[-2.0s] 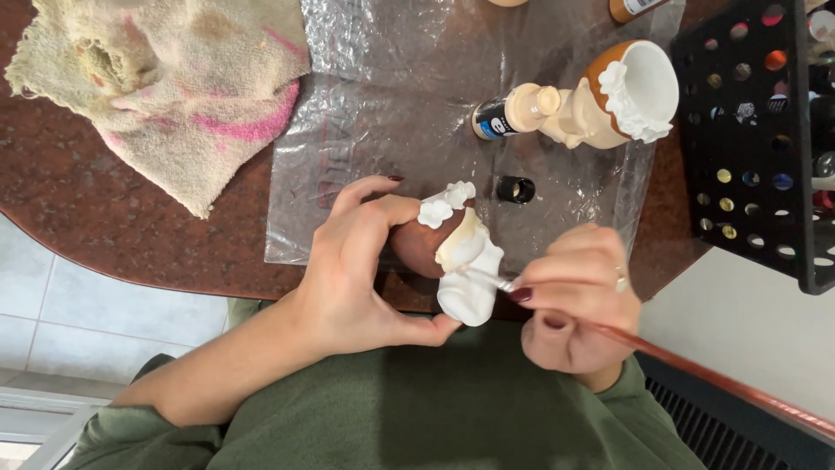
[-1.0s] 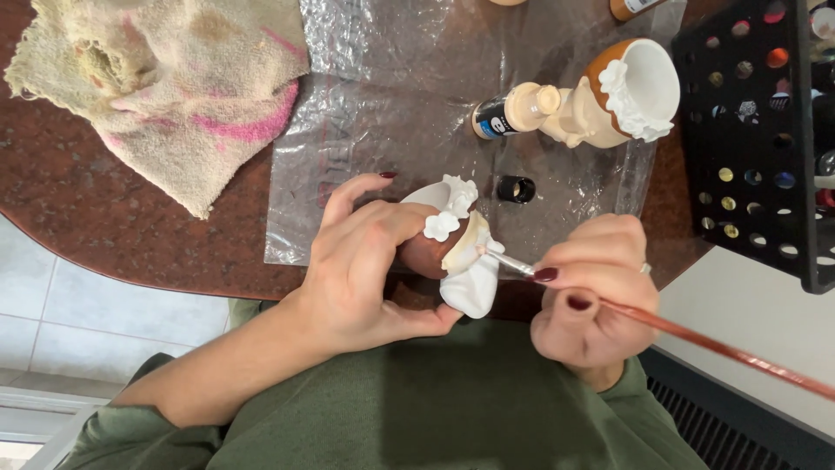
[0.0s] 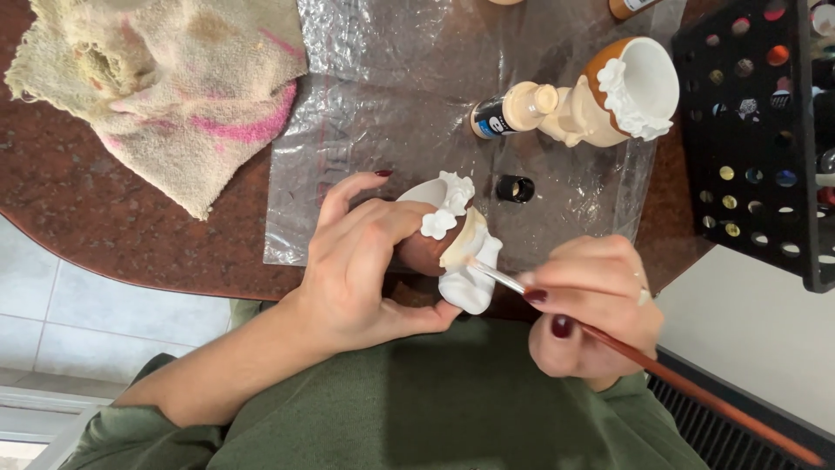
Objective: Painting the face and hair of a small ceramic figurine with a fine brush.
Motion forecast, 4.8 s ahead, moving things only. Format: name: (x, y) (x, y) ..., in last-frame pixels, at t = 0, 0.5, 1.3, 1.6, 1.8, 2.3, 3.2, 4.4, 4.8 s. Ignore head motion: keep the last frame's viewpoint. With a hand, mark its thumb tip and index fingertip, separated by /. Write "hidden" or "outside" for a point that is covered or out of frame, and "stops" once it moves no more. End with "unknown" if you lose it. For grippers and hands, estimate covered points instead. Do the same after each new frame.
orange-handled paintbrush: (652, 367) (605, 375) (579, 377) (647, 370) (631, 370) (663, 337) (652, 360) (639, 370) (635, 368)
left hand: (459, 286)/(425, 220) (462, 286)/(424, 216) (461, 284)/(421, 213) (463, 285)/(420, 218) (466, 285)/(420, 229) (468, 311)/(422, 241) (466, 309)/(421, 260) stops
right hand: (546, 303)/(543, 289) (518, 309)/(530, 293) (499, 310)/(511, 296) (543, 310)/(541, 292) (546, 310)/(544, 292) (591, 297)/(581, 285) (561, 303)/(558, 284) (563, 323)/(562, 306) (551, 311)/(557, 300)

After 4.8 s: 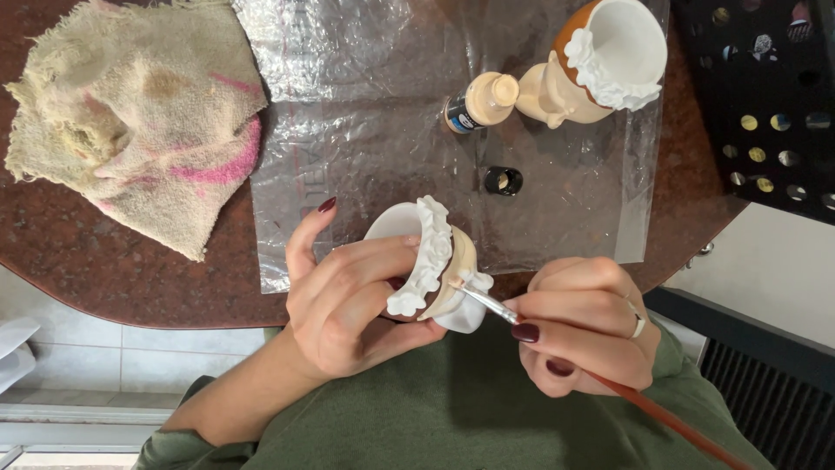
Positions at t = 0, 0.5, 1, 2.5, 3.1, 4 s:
orange-handled paintbrush: (621, 389) (609, 387) (619, 390) (624, 395) (619, 409) (623, 408)
right hand: (527, 329)/(533, 316) (522, 324)/(530, 316) (517, 322)/(530, 315) (526, 332)/(528, 327) (518, 346)/(528, 337) (528, 359)/(530, 347)

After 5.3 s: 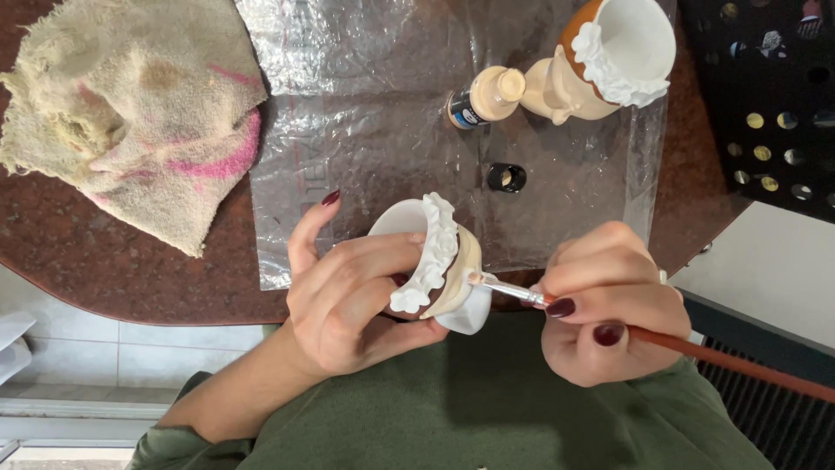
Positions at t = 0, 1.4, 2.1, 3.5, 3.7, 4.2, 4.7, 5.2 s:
ceramic girl figurine with dark brown hair: (433, 262) (378, 321) (372, 300) (394, 309) (397, 307) (398, 312) (399, 308) (392, 307)
orange-handled paintbrush: (659, 338) (710, 224) (625, 190) (643, 217) (639, 247) (646, 199) (663, 211) (657, 223)
left hand: (458, 318)/(392, 285) (341, 419)/(338, 243) (342, 389)/(346, 235) (356, 392)/(378, 249) (360, 390)/(379, 249) (360, 401)/(380, 254) (357, 393)/(379, 249) (339, 397)/(375, 246)
right hand: (591, 317)/(574, 297) (682, 204)/(689, 195) (545, 168)/(551, 167) (511, 284)/(509, 260) (496, 303)/(498, 271) (503, 288)/(500, 258) (525, 297)/(514, 263) (528, 295)/(524, 266)

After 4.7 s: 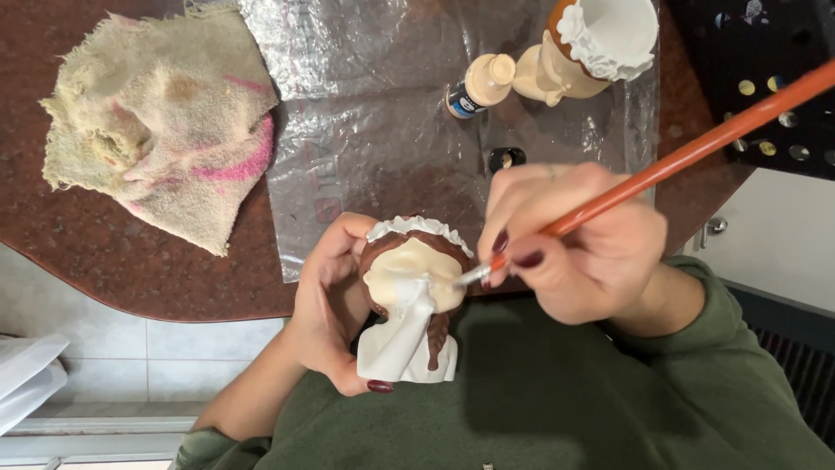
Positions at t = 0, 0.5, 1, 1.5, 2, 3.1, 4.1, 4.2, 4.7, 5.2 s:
ceramic girl figurine with dark brown hair: (412, 298) (405, 297) (398, 298) (396, 299) (391, 300) (423, 292) (419, 287) (421, 287) (421, 284) (422, 277)
orange-handled paintbrush: (650, 175) (646, 187) (642, 217) (643, 178) (634, 136) (661, 313) (648, 300) (654, 301) (659, 293) (629, 378)
left hand: (377, 380)/(390, 245) (360, 382)/(386, 242) (350, 383)/(383, 242) (349, 383)/(381, 239) (344, 383)/(377, 239) (442, 350)/(386, 300) (447, 349)/(369, 291) (447, 351)/(370, 290) (445, 349)/(370, 289) (443, 335)/(380, 293)
right hand: (528, 266)/(517, 239) (531, 265)/(526, 242) (536, 273)/(530, 250) (542, 244)/(530, 236) (535, 223)/(517, 223) (585, 299)/(594, 289) (575, 294)/(577, 277) (579, 296)/(583, 281) (586, 296)/(592, 276) (516, 320)/(542, 314)

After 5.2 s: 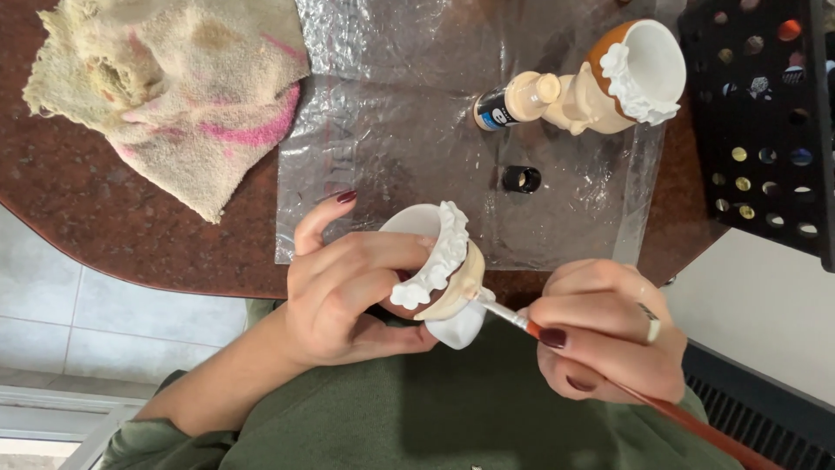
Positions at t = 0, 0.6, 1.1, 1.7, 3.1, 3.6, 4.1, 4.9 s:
orange-handled paintbrush: (639, 394) (618, 394) (618, 391) (604, 407) (623, 396) (645, 377) (642, 389) (656, 377)
left hand: (445, 333)/(396, 280) (443, 318)/(394, 288) stops
right hand: (530, 327)/(560, 324) (538, 347)/(561, 330) (524, 340)/(559, 332) (518, 356)/(549, 338) (535, 340)/(558, 333) (564, 315)/(572, 319) (535, 314)/(562, 327) (559, 317)/(572, 316)

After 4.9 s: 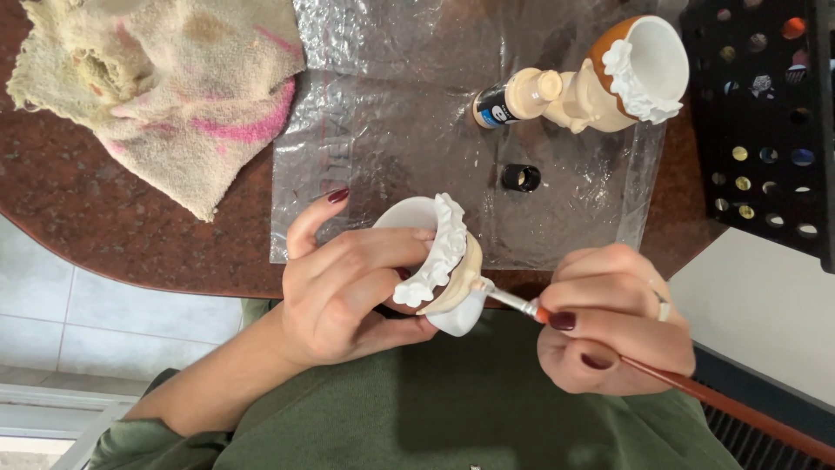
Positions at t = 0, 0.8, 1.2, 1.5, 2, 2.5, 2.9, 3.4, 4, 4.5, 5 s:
ceramic girl figurine with dark brown hair: (433, 262) (425, 259) (426, 265) (444, 268) (447, 267) (432, 267) (428, 267) (428, 268) (426, 267) (428, 272) (431, 280)
orange-handled paintbrush: (658, 373) (583, 414) (745, 262) (682, 227) (678, 224) (682, 278) (659, 301) (653, 358) (582, 402) (640, 307) (587, 180)
left hand: (445, 315)/(394, 281) (446, 321)/(379, 259) (436, 331)/(394, 233) (455, 328)/(404, 242) (459, 324)/(405, 243) (438, 330)/(396, 229) (436, 328)/(397, 228) (436, 329)/(395, 230) (440, 324)/(391, 231) (437, 330)/(393, 234) (437, 339)/(400, 240)
right hand: (560, 313)/(573, 312) (510, 348)/(547, 347) (704, 255)/(725, 243) (602, 188)/(602, 189) (598, 185)/(600, 185) (604, 274)/(623, 256) (560, 304)/(570, 262) (537, 333)/(552, 300) (500, 354)/(537, 340) (535, 315)/(544, 287) (539, 222)/(524, 242)

